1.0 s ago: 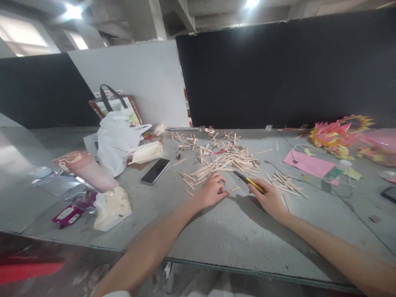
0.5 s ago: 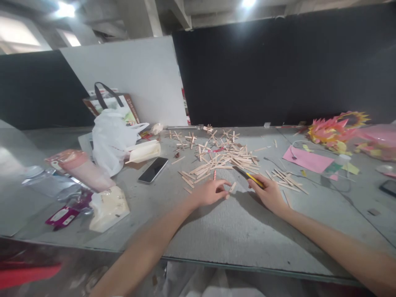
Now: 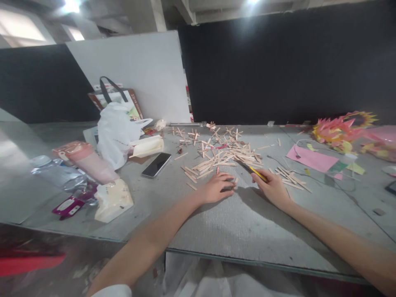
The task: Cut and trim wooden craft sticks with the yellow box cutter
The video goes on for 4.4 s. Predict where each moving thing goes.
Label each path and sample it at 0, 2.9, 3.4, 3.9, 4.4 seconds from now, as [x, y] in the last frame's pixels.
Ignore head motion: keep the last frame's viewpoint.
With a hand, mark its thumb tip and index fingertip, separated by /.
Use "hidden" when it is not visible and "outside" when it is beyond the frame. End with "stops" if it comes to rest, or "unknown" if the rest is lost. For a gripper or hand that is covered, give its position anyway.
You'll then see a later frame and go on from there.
yellow box cutter: [255, 172] [247, 177] [247, 178] [247, 178] [241, 178]
left hand: [217, 194]/[220, 188] [220, 198]/[222, 173] stops

